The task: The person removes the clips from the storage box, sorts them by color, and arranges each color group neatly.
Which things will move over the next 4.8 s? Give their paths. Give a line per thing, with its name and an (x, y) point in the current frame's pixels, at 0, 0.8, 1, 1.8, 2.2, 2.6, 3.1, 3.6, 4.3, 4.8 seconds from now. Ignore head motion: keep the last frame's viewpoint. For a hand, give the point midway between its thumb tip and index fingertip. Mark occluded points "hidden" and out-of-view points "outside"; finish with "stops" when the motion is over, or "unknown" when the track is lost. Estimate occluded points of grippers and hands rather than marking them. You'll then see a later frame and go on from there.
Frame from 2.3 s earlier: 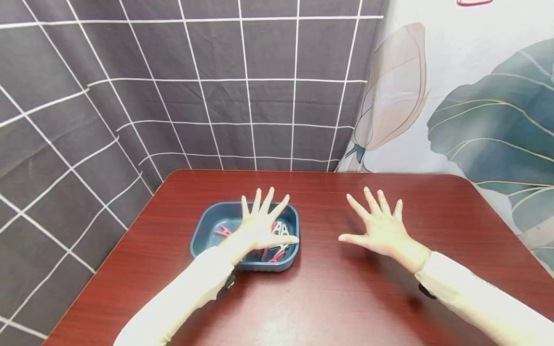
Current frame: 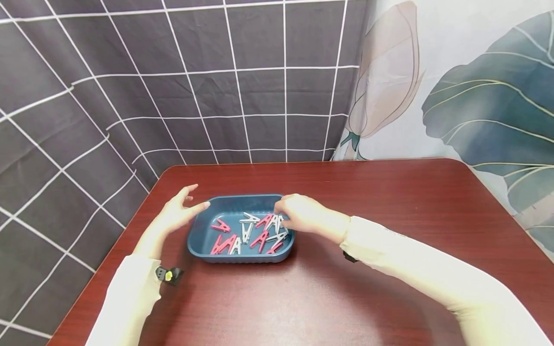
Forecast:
white clothespin: (277, 238) (277, 238) (277, 238) (268, 241) (266, 240) (264, 229) (274, 205) (286, 190) (307, 192) (312, 199)
left hand: (204, 194) (202, 212) (201, 216) stops
right hand: (283, 221) (280, 236) (281, 237) (273, 241) (269, 240) (265, 232) (275, 207) (287, 187) (312, 189) (317, 197)

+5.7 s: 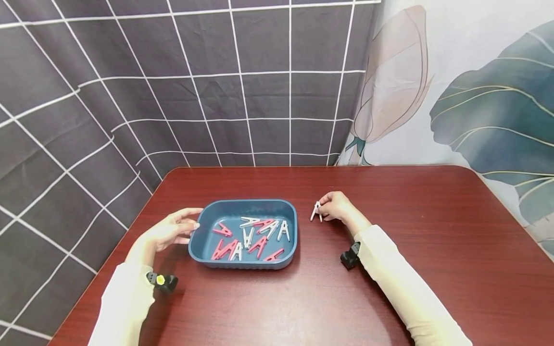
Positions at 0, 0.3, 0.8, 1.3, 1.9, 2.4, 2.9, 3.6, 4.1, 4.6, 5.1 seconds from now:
white clothespin: (284, 230) (284, 230) (284, 230) (284, 230) (284, 230) hidden hidden hidden hidden (267, 218) (266, 216)
right hand: (322, 210) (322, 209) (324, 201) (310, 198) (283, 213) (277, 229) (275, 230) (276, 229) (274, 225) (271, 222) (270, 218)

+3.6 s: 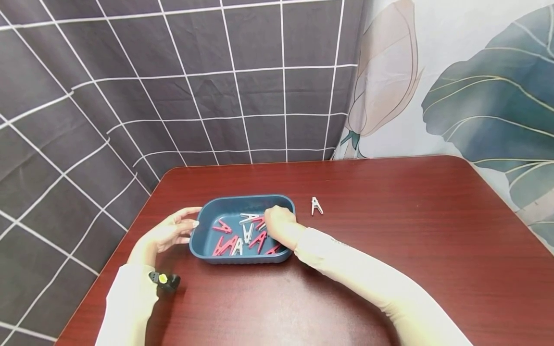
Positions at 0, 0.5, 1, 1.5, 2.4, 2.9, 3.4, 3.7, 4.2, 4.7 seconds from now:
white clothespin: hidden hidden (265, 213) (264, 212) (285, 206) (300, 204) (314, 215) (317, 222) (319, 229) (319, 230)
right hand: (274, 224) (273, 221) (269, 217) (268, 214) (287, 202) (303, 200) (319, 211) (321, 218) (322, 226) (322, 228)

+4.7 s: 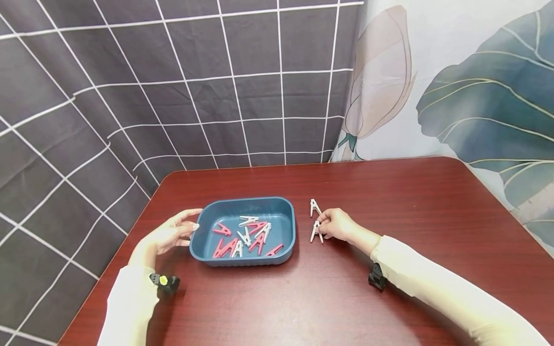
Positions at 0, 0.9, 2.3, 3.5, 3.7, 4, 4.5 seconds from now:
right hand: (321, 229) (321, 214) (277, 200) (264, 228) stops

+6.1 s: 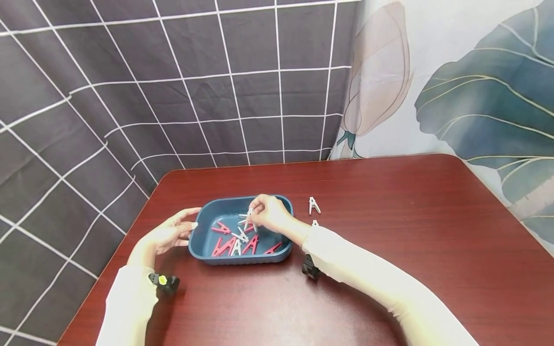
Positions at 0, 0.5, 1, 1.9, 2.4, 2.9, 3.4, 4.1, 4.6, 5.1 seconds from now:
white clothespin: (250, 219) (257, 209) (281, 214) (314, 247) (319, 261) stops
right hand: (252, 215) (260, 203) (283, 207) (317, 242) (320, 256) (321, 258) (321, 258) (312, 235) (277, 231) (270, 251)

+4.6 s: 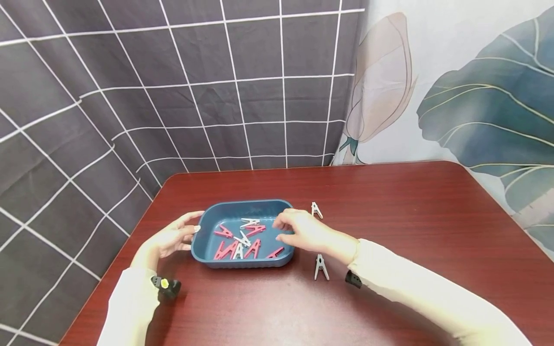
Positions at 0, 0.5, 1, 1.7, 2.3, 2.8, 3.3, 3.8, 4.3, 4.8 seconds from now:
pink clothespin: (275, 254) (275, 254) (275, 254) (268, 254) (262, 248) (267, 232) (295, 208) (324, 198) (353, 195) (372, 199)
right hand: (280, 235) (272, 254) (279, 254) (277, 252) (271, 252) (272, 236) (299, 210) (330, 199) (357, 195) (376, 199)

